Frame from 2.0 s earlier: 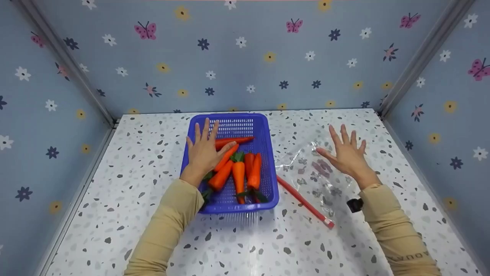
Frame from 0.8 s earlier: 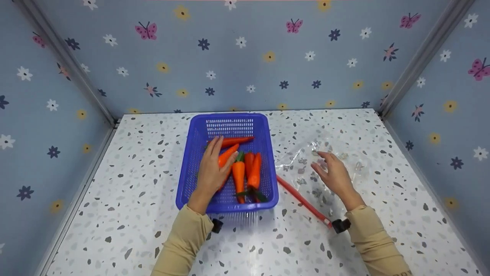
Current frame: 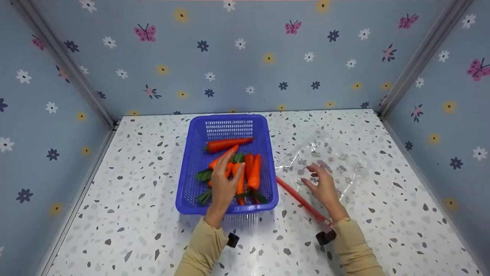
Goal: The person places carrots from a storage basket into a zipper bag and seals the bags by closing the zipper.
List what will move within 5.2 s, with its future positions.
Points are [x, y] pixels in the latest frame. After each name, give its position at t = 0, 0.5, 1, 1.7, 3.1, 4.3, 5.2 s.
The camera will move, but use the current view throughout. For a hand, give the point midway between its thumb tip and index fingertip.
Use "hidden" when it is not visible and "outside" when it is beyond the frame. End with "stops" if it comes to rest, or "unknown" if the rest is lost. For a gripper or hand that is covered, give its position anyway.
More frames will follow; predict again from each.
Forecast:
clear zipper bag with red seal: [321, 179] [321, 179] [321, 179] [320, 175] [316, 166] [310, 168] [307, 171]
left hand: [235, 153] [239, 162] [247, 167] [264, 173] [292, 164] [278, 164] [276, 161]
right hand: [298, 170] [293, 180] [289, 186] [293, 184] [313, 164] [320, 155] [317, 157]

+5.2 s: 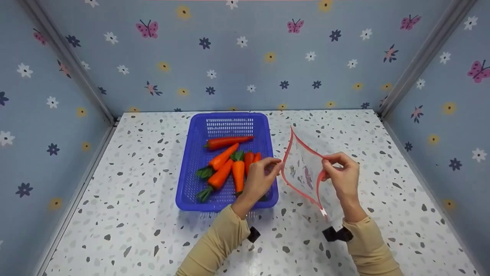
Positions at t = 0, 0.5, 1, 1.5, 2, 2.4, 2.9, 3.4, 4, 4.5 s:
clear zipper bag with red seal: [308, 169] [305, 170] [305, 171] [303, 173] stops
orange carrot with green leaves: [257, 159] [257, 159] [257, 159] [257, 159] [255, 173] [254, 172] [252, 167] [256, 162] [261, 163] [271, 168]
left hand: [277, 159] [259, 159] [249, 165] [247, 174] [250, 178] [249, 178] [244, 171] [246, 169] [251, 173] [259, 182]

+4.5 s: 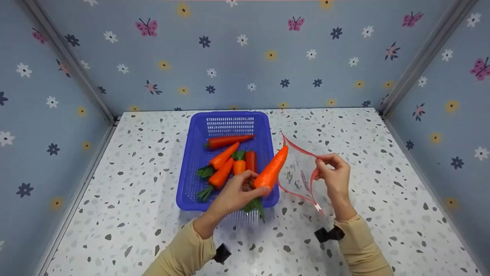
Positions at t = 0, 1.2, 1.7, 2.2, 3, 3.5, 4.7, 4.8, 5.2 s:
orange carrot with green leaves: [271, 171] [288, 173] [297, 183] stops
left hand: [260, 181] [279, 176] [282, 163] [282, 159] [265, 145] [248, 140] [221, 148] [218, 157] [212, 160]

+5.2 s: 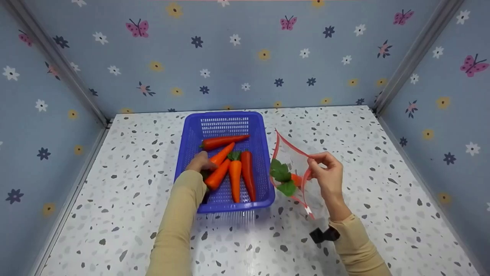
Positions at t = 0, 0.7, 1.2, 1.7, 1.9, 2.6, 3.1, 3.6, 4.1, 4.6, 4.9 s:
orange carrot with green leaves: [295, 181] [296, 181] [297, 179] [297, 176] [298, 176] [298, 176] [298, 176] [304, 177] [310, 178] [310, 180] [311, 184]
orange carrot with green leaves: [220, 156] [222, 151] [227, 144] [241, 141] [243, 143] [255, 158] [270, 165] [274, 170] [273, 167] [277, 164] [298, 181]
left hand: [208, 161] [217, 148] [217, 144] [229, 141] [232, 144] [242, 158] [255, 166] [260, 170] [261, 166] [262, 156] [261, 154]

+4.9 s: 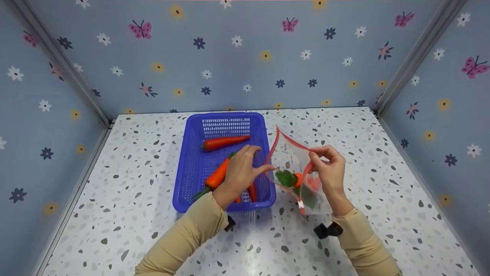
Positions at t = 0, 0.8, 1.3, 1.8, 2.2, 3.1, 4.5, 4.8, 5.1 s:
orange carrot with green leaves: [299, 180] [308, 188] stops
orange carrot with green leaves: [217, 175] [217, 175] [217, 175] [217, 175] [217, 175] [220, 173] [242, 140] [248, 141] [254, 148]
left hand: [262, 154] [242, 141] [227, 146] [218, 156] [210, 162] [212, 177] [226, 144] [231, 144] [236, 150]

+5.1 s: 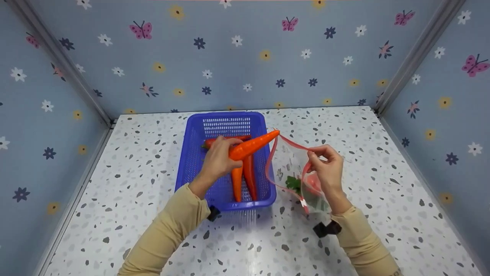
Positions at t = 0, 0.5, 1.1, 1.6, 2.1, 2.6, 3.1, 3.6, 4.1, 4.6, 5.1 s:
orange carrot with green leaves: [252, 146] [266, 163] [275, 170] [280, 170] [284, 169] [305, 185] [306, 181] [307, 182] [307, 182] [307, 181] [305, 178]
left hand: [236, 149] [248, 164] [259, 170] [265, 169] [271, 166] [278, 162] [267, 151] [251, 139] [238, 141] [235, 149] [232, 160]
right hand: [304, 147] [303, 148] [301, 148] [300, 150] [299, 148] [307, 143] [314, 139] stops

